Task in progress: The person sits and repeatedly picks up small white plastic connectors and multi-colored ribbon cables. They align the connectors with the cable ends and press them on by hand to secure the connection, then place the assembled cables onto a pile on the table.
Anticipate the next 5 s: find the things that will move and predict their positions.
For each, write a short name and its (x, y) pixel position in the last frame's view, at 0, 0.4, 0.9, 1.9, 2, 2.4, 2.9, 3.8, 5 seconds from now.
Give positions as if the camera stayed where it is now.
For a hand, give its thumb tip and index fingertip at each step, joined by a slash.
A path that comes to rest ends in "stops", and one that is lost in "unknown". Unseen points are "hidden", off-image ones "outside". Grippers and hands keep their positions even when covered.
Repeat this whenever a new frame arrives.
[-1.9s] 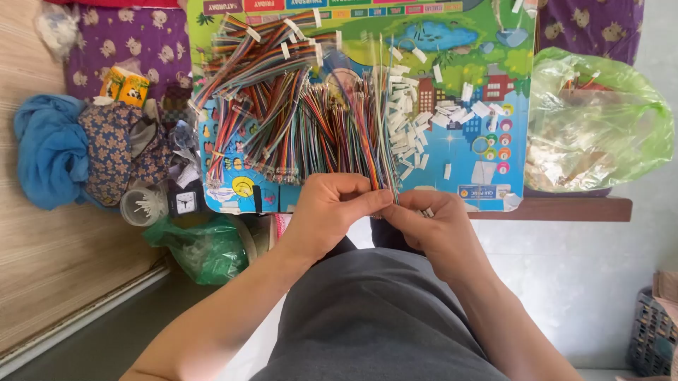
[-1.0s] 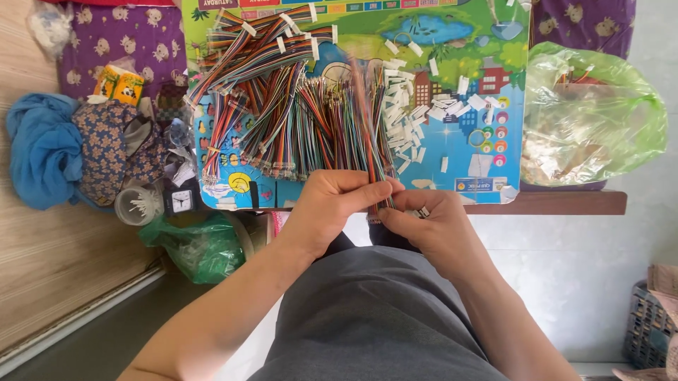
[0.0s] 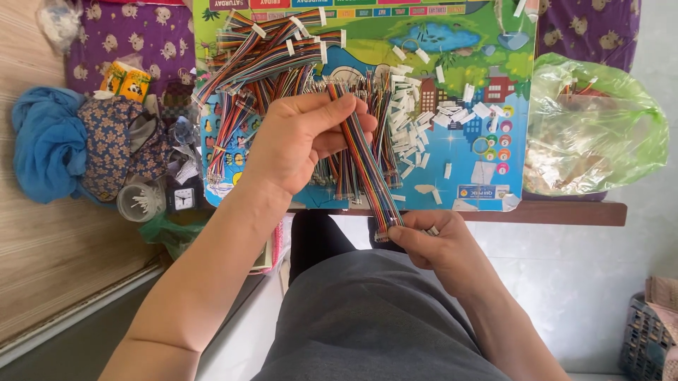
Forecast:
multi-colored ribbon cable: (362, 161) (379, 208) (380, 230) (356, 210) (354, 208) (350, 213) (343, 211) (328, 204) (328, 197)
handful of white plastic connectors: (432, 231) hidden hidden (447, 198) (443, 198) (437, 194) (434, 199) (453, 192) (445, 184)
small white plastic connector: hidden hidden hidden hidden hidden (419, 173) (400, 175) (405, 180) (402, 188)
left hand: (355, 96)/(365, 103) (416, 169)/(418, 178) (412, 194)/(409, 199) (407, 172)/(408, 177) (402, 172)/(404, 175) (400, 181)/(402, 178) (397, 191)/(399, 187) (392, 200)/(391, 198) (386, 193)/(389, 197)
right hand: (393, 233)/(394, 242) (439, 169)/(417, 172) (420, 173)/(407, 174) (445, 157)/(408, 158) (443, 174)/(402, 151) (429, 171)/(417, 160) (409, 168)/(396, 165) (411, 192)/(404, 171) (402, 195)/(399, 185)

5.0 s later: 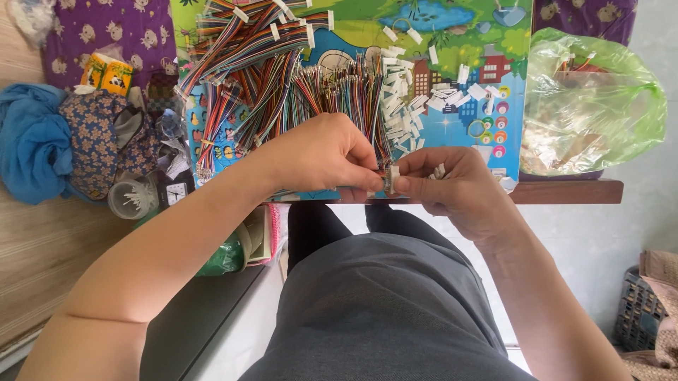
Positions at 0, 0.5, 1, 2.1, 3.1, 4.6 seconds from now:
multi-colored ribbon cable: (318, 190) hidden hidden hidden (281, 117) (236, 33)
handful of white plastic connectors: (438, 173) (433, 172) (438, 169) (427, 175) (418, 171) (406, 188)
small white plastic connector: (394, 178) (390, 169) (392, 165) (385, 170) (353, 106) (292, 24)
left hand: (377, 185)/(381, 188) (381, 177)/(378, 189) (385, 175)/(387, 178) (371, 175)/(369, 194) (335, 116)/(334, 126) (373, 179)/(387, 181)
right hand: (394, 186)/(391, 175) (388, 179)/(389, 170) (392, 174)/(395, 163) (383, 176)/(385, 169) (387, 141)/(381, 144) (371, 188)/(373, 199)

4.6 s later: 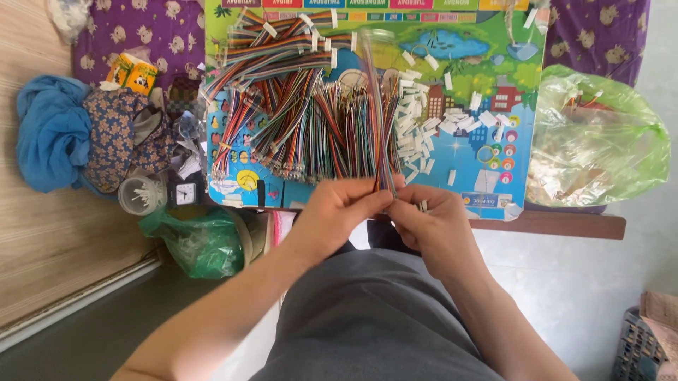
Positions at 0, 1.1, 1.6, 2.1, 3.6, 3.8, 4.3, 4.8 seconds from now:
multi-colored ribbon cable: (378, 122) (364, 165) (362, 232) (363, 233) (353, 216) (340, 217) (330, 219) (329, 217)
handful of white plastic connectors: (422, 205) (425, 231) (448, 212) (450, 220) (418, 202) (427, 191) (440, 194) (440, 195)
left hand: (393, 194)/(405, 197) (349, 98)/(368, 105) (409, 199)/(409, 212) (412, 203)/(411, 218) (390, 195)/(398, 195) (388, 206)/(391, 207) (385, 214)/(385, 218) (387, 213)/(385, 216)
right hand: (387, 203)/(388, 214) (388, 233)/(382, 238) (424, 166)/(406, 190) (426, 180)/(407, 183) (399, 176)/(395, 165) (398, 198)/(394, 182) (407, 206)/(403, 196) (405, 207)/(401, 192)

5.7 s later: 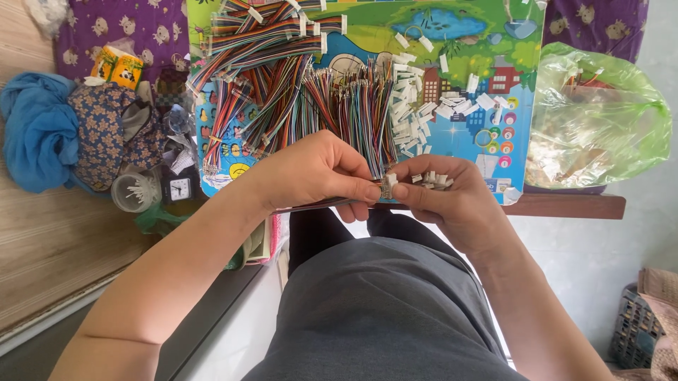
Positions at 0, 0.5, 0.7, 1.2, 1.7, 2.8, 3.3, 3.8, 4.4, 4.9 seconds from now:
multi-colored ribbon cable: (316, 204) (314, 189) (306, 182) (320, 179) (325, 186) (311, 191) (312, 185) (311, 188) (333, 181) (332, 174)
handful of white plastic connectors: (432, 181) (432, 182) (428, 179) (431, 176) (433, 178) (424, 185) (425, 189) (419, 192) (433, 185) (435, 184)
small white plastic connector: (392, 183) (391, 187) (389, 177) (393, 169) (392, 176) (387, 183) (387, 186) (384, 190) (399, 182) (401, 181)
left hand: (379, 200)/(376, 203) (380, 199)/(376, 203) (384, 186)/(380, 194) (383, 181)/(379, 195) (371, 174)/(373, 191) (380, 186)/(375, 205) (371, 187)/(369, 205) (373, 191)/(365, 212) (374, 183)/(361, 187) (380, 180)/(369, 189)
right hand: (393, 193)/(392, 181) (390, 197)/(393, 186) (389, 185)/(392, 174) (391, 176)/(394, 171) (394, 186)/(393, 178) (385, 191)/(387, 185) (384, 194)/(387, 189) (380, 197)/(382, 191) (398, 191)/(396, 185) (401, 191)/(399, 184)

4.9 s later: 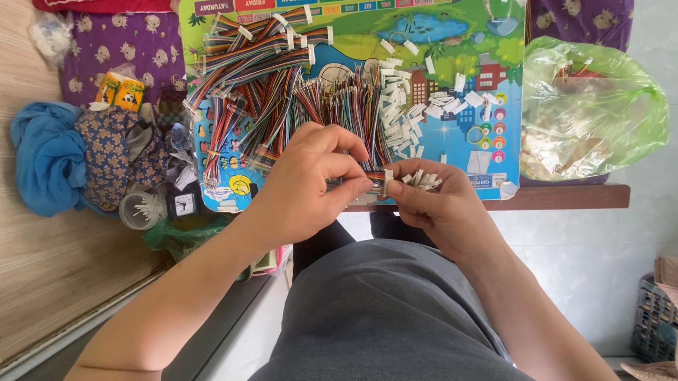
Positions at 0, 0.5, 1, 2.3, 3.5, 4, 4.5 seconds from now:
small white plastic connector: (389, 180) (392, 180) (387, 185) (390, 178) (389, 176) (395, 173) (399, 170)
left hand: (367, 180)/(357, 190) (379, 171)/(382, 173) (375, 187)/(363, 191) (374, 162)/(369, 174) (381, 173)/(366, 181) (381, 176)/(370, 177) (381, 178)/(371, 176)
right hand: (389, 189)/(387, 183) (395, 186)/(403, 182) (389, 191)/(394, 189) (394, 185)/(398, 178) (389, 180)/(392, 179) (397, 176)/(397, 172) (398, 174)/(398, 169)

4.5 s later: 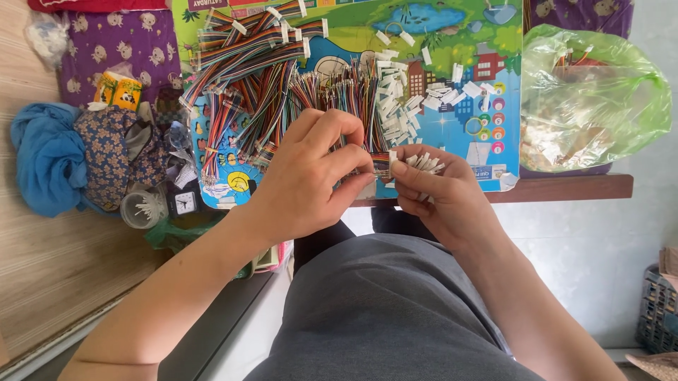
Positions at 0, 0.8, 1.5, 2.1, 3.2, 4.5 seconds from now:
multi-colored ribbon cable: (326, 166) (351, 163) (368, 139) (354, 190) (330, 162) (328, 181)
handful of white plastic connectors: (425, 164) (438, 181) (420, 198) (407, 187) (408, 206) (417, 214)
small white plastic connector: (393, 161) (411, 151) (349, 71) (294, 133) (362, 116) (371, 142)
left hand: (374, 169)/(363, 167) (366, 160)/(366, 160) (343, 94)/(357, 83) (369, 175)/(372, 168) (358, 197)/(360, 199) (367, 199)/(366, 206)
right hand: (392, 165)/(392, 161) (413, 154)/(418, 160) (396, 192)/(395, 183) (374, 187)/(373, 189) (384, 174)/(372, 178) (399, 173)/(389, 191)

